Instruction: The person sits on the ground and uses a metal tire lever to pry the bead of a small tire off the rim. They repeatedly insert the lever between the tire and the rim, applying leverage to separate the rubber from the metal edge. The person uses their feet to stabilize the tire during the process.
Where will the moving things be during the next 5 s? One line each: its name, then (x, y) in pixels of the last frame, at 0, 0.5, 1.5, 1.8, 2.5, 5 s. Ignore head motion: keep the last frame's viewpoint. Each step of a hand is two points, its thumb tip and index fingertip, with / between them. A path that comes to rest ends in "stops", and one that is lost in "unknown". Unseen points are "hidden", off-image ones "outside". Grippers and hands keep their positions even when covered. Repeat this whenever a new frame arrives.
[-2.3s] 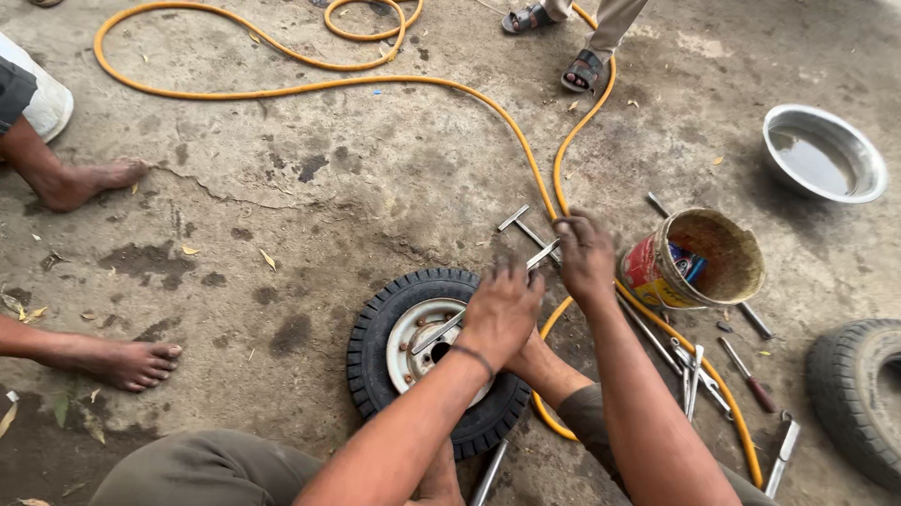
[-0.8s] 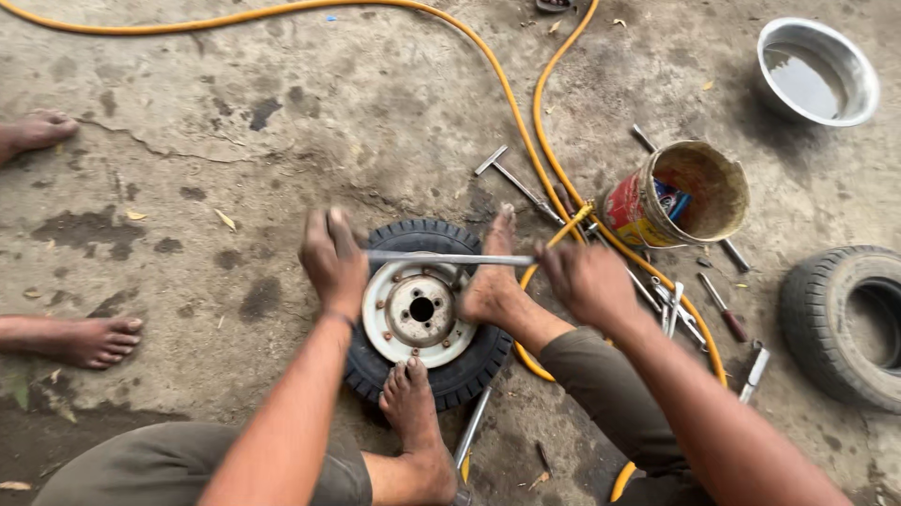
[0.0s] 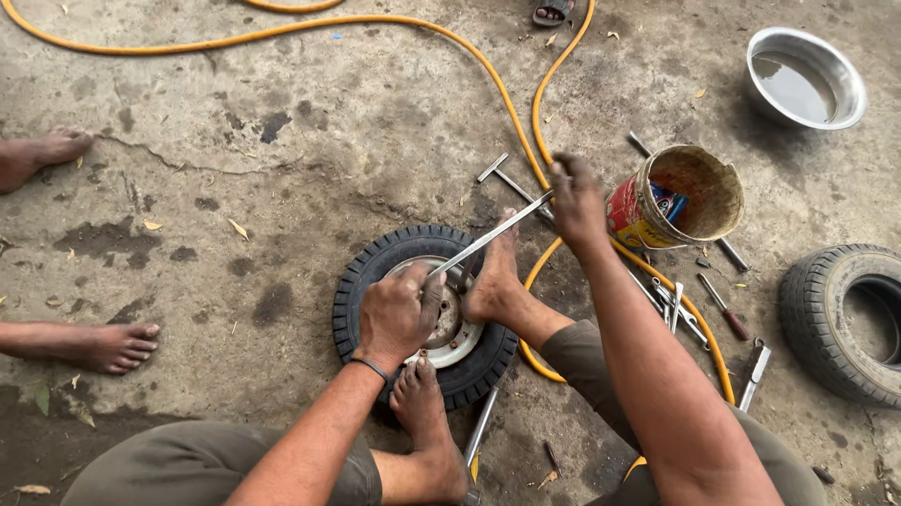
long metal T-handle wrench: (481, 242) (476, 249) (448, 229) (445, 235) (455, 232) hidden
left hand: (433, 276)/(428, 272) (521, 155)/(515, 147) (386, 148)/(383, 157) (426, 138)/(416, 132) (495, 213)/(481, 150) unknown
right hand: (556, 167)/(554, 170) (444, 338)/(462, 367) (528, 253)/(536, 280) (483, 306)/(501, 355) (437, 342)/(450, 338) (418, 284)/(422, 297)

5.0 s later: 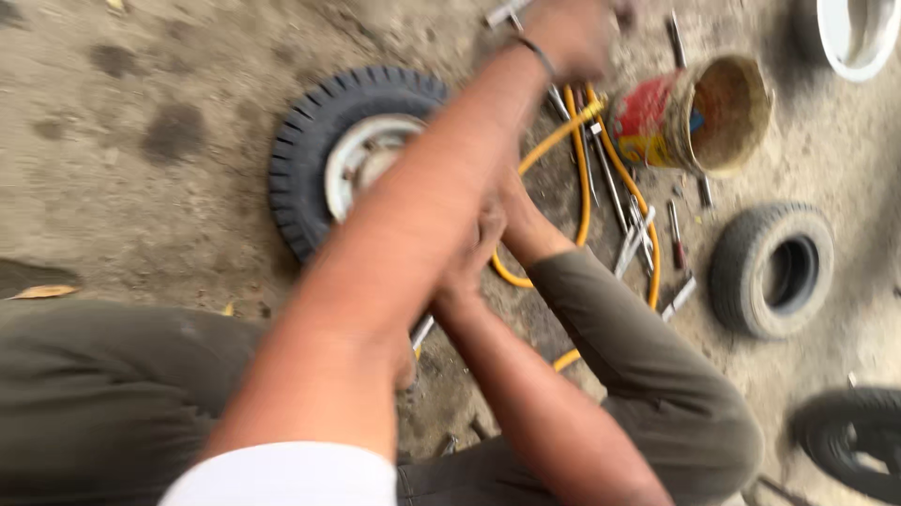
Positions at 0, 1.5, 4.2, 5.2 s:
long metal T-handle wrench: hidden (517, 108) (491, 124) (500, 93)
right hand: (446, 197)/(443, 212) (554, 185)/(567, 226) (500, 174)/(492, 178) (499, 189)/(507, 187)

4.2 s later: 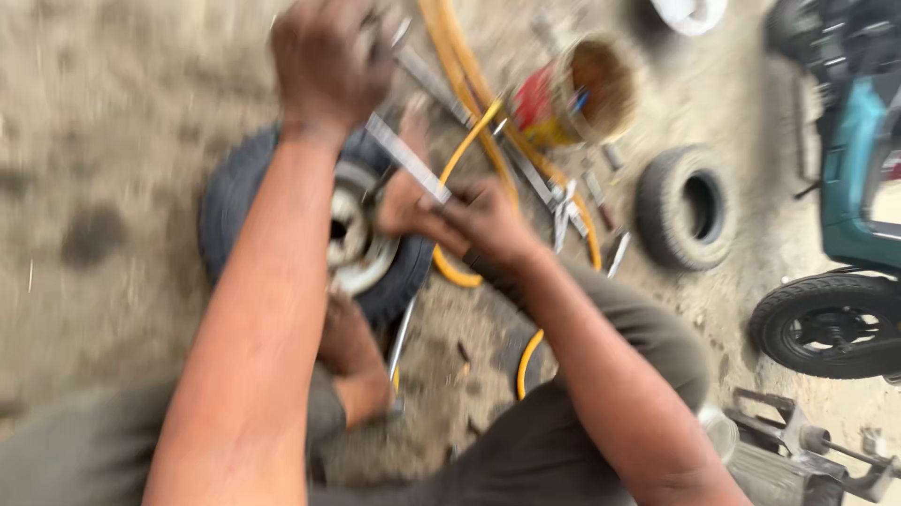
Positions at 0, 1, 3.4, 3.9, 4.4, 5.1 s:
long metal T-handle wrench: (404, 155) (405, 121) (369, 118) (342, 141) (292, 131) (292, 112)
left hand: (381, 20)/(371, 10) (331, 63)/(322, 44) (366, 97)/(373, 80) (335, 195)/(335, 180) (339, 162)/(336, 127) (283, 74)/(295, 98)
right hand: (426, 201)/(420, 205) (429, 215)/(438, 209) (357, 147)/(351, 185) (374, 195)/(396, 223) (396, 125)/(395, 126) (350, 188)/(366, 197)

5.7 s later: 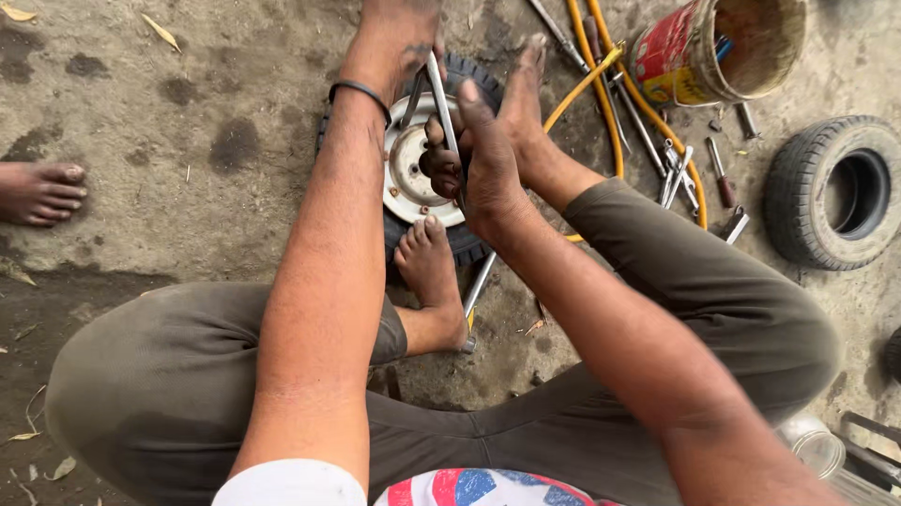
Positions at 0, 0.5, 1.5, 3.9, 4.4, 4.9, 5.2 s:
long metal T-handle wrench: (441, 101) (433, 86) (369, 105) (411, 141) (374, 130) (430, 37) (433, 50)
left hand: (447, 31)/(433, 44) (449, 54)/(444, 45) (397, 161)/(400, 145) unknown
right hand: (464, 97)/(437, 150) (416, 105)/(415, 133) (453, 133)/(482, 133) (484, 105)/(494, 115) (367, 143)/(361, 119) unknown

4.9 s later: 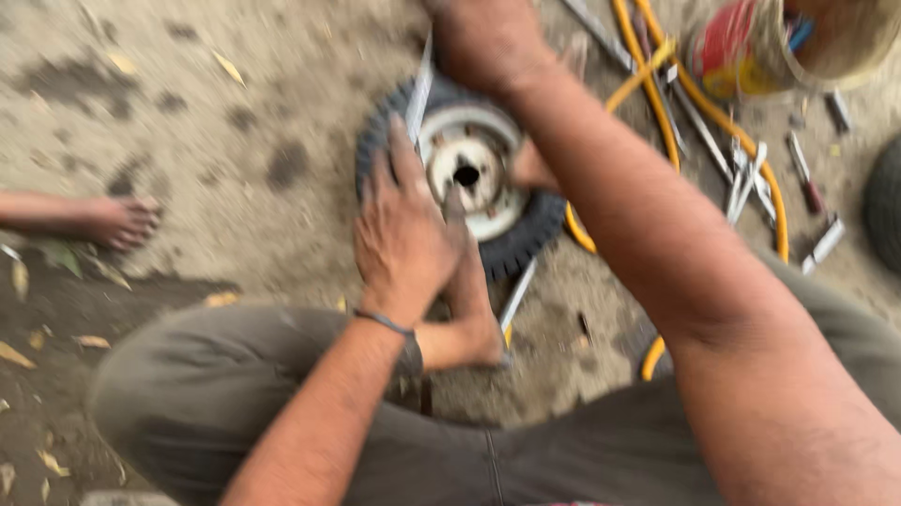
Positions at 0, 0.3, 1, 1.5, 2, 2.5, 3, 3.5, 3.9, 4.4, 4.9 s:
long metal T-handle wrench: (420, 96) (437, 101) (437, 127) (437, 146) (363, 116) (400, 114) (441, 112) (404, 144) (440, 100) (453, 139) (435, 137)
left hand: (447, 198)/(380, 109) (385, 79)/(349, 80) (512, 83)/(534, 26) (424, 206)/(406, 182) outside/(221, 0) (476, 6)/outside (411, 221)/(393, 141) (271, 51)/(264, 65) outside (478, 87)/(461, 2) (419, 212)/(396, 171)

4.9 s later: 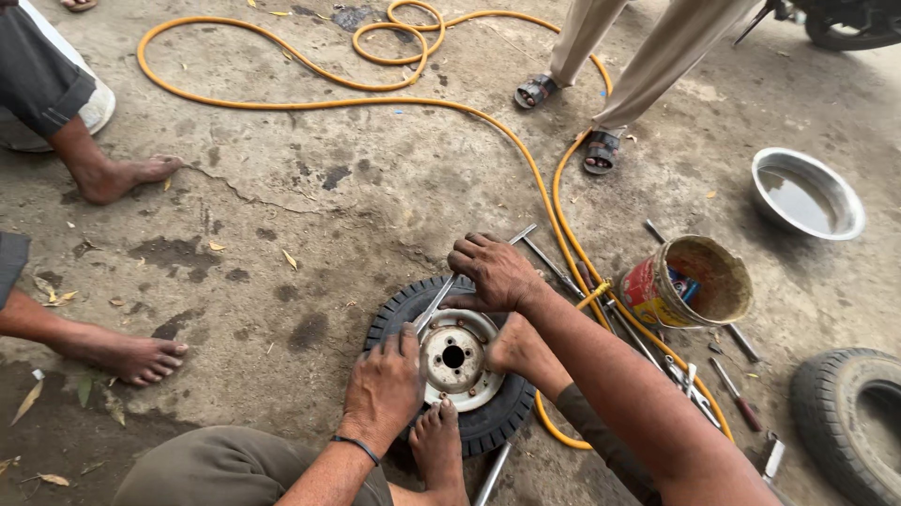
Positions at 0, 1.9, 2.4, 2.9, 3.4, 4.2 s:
long metal T-handle wrench: (434, 304) (385, 327) (398, 300) (385, 295) (422, 278) (562, 380)
left hand: (413, 357)/(401, 324) (402, 202)/(379, 160) (429, 371)/(366, 324) (276, 179)/(242, 183) (337, 269)/(330, 272) (410, 346)/(411, 342)
right hand: (443, 306)/(457, 265) (415, 342)/(413, 348) (378, 263)/(393, 256) (431, 327)/(461, 314) (459, 308)/(472, 310) (570, 365)/(559, 367)

